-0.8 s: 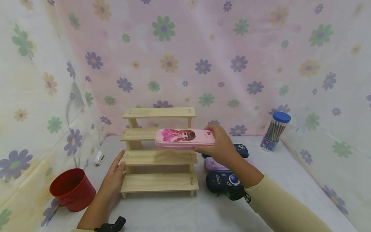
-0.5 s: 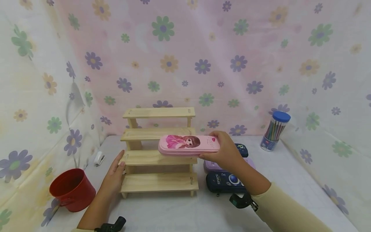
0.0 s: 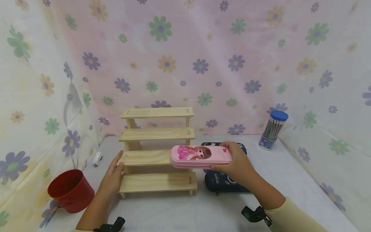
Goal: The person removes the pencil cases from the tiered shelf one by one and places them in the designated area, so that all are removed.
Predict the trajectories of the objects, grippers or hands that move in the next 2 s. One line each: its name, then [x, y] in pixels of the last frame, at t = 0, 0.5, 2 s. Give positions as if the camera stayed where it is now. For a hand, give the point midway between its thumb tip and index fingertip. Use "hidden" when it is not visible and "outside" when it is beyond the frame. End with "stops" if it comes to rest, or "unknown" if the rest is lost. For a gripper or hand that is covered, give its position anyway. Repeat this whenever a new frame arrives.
pink pencil case with cartoon girl: [201, 156] [216, 165] [236, 199]
right hand: [219, 156] [234, 166] [255, 199]

